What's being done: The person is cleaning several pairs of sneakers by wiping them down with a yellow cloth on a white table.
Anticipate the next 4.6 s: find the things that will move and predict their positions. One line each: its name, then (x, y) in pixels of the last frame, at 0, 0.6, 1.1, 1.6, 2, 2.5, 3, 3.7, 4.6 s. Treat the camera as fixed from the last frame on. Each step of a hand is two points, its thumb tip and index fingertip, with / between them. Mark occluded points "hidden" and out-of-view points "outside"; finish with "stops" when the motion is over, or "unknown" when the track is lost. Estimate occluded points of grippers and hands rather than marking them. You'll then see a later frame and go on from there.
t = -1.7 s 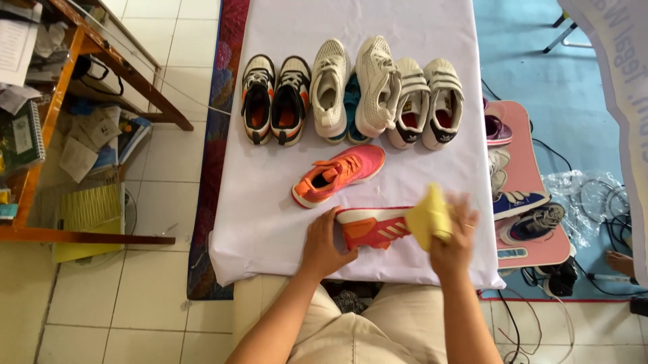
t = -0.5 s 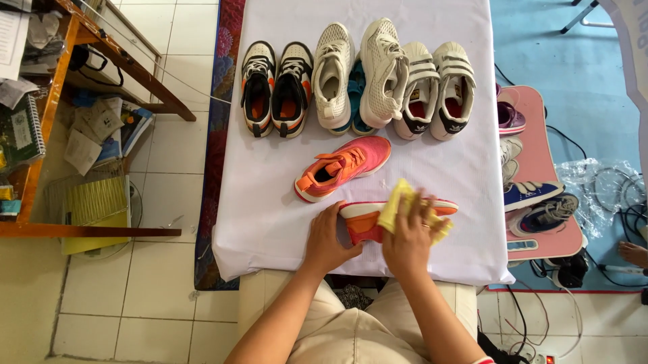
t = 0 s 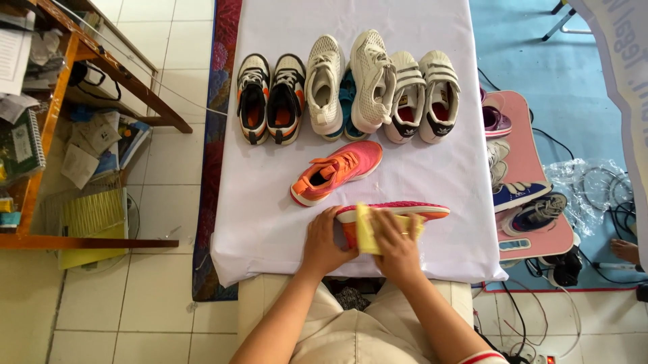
yellow cloth: (385, 229) (361, 235) (422, 217) (349, 239) (407, 233) (386, 239) (369, 249) (366, 240) (461, 227)
left hand: (354, 250)/(341, 208) (353, 246)/(338, 208) (354, 250)/(340, 206) (351, 245)/(337, 207) (358, 264)/(328, 207) (377, 278)/(390, 237) (327, 226)/(332, 229) (329, 229)/(328, 207) (354, 256)/(319, 201)
right hand: (373, 243)/(368, 219) (345, 257)/(335, 229) (422, 230)/(425, 209) (347, 260)/(337, 235) (440, 221)/(415, 215) (401, 243)/(398, 224) (405, 245)/(411, 233) (387, 253)/(393, 221) (454, 241)/(474, 231)

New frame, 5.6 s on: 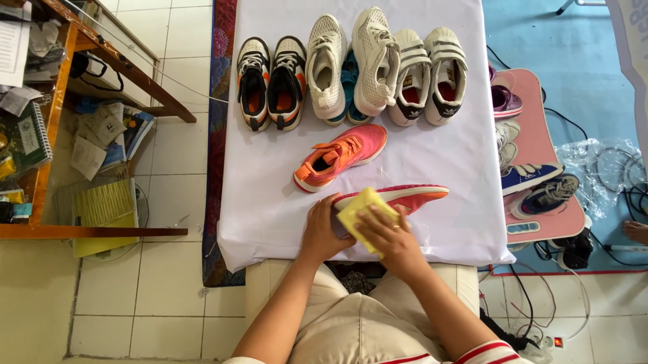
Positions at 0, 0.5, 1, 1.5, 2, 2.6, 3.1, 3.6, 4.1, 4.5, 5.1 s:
yellow cloth: (367, 216) (436, 202) (365, 221) (382, 199) (366, 208) (350, 224) (431, 200) (362, 229) (420, 202) (348, 226) (381, 205)
right hand: (376, 241)/(356, 227) (427, 230)/(426, 199) (373, 246)/(356, 227) (379, 220)/(370, 198) (367, 235)/(350, 210) (346, 244)/(337, 229) (425, 223)/(419, 199) (369, 252)/(352, 234) (412, 230)/(408, 197) (347, 242)/(333, 226) (378, 231)/(366, 205)

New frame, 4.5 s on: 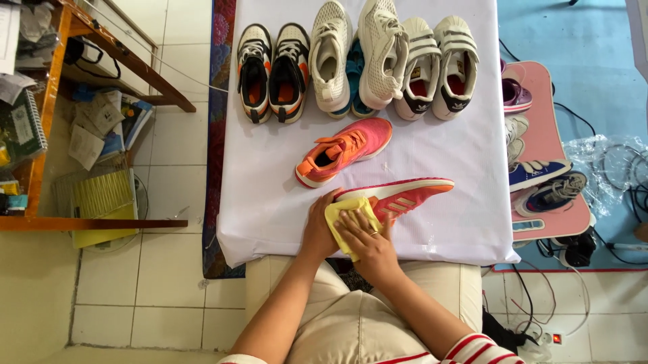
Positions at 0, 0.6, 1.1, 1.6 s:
yellow cloth: (350, 224) (384, 204) (365, 212) (372, 208)
right hand: (349, 241)/(335, 225) (380, 230)/(369, 204) (369, 229)/(351, 215) (368, 227)/(356, 208)

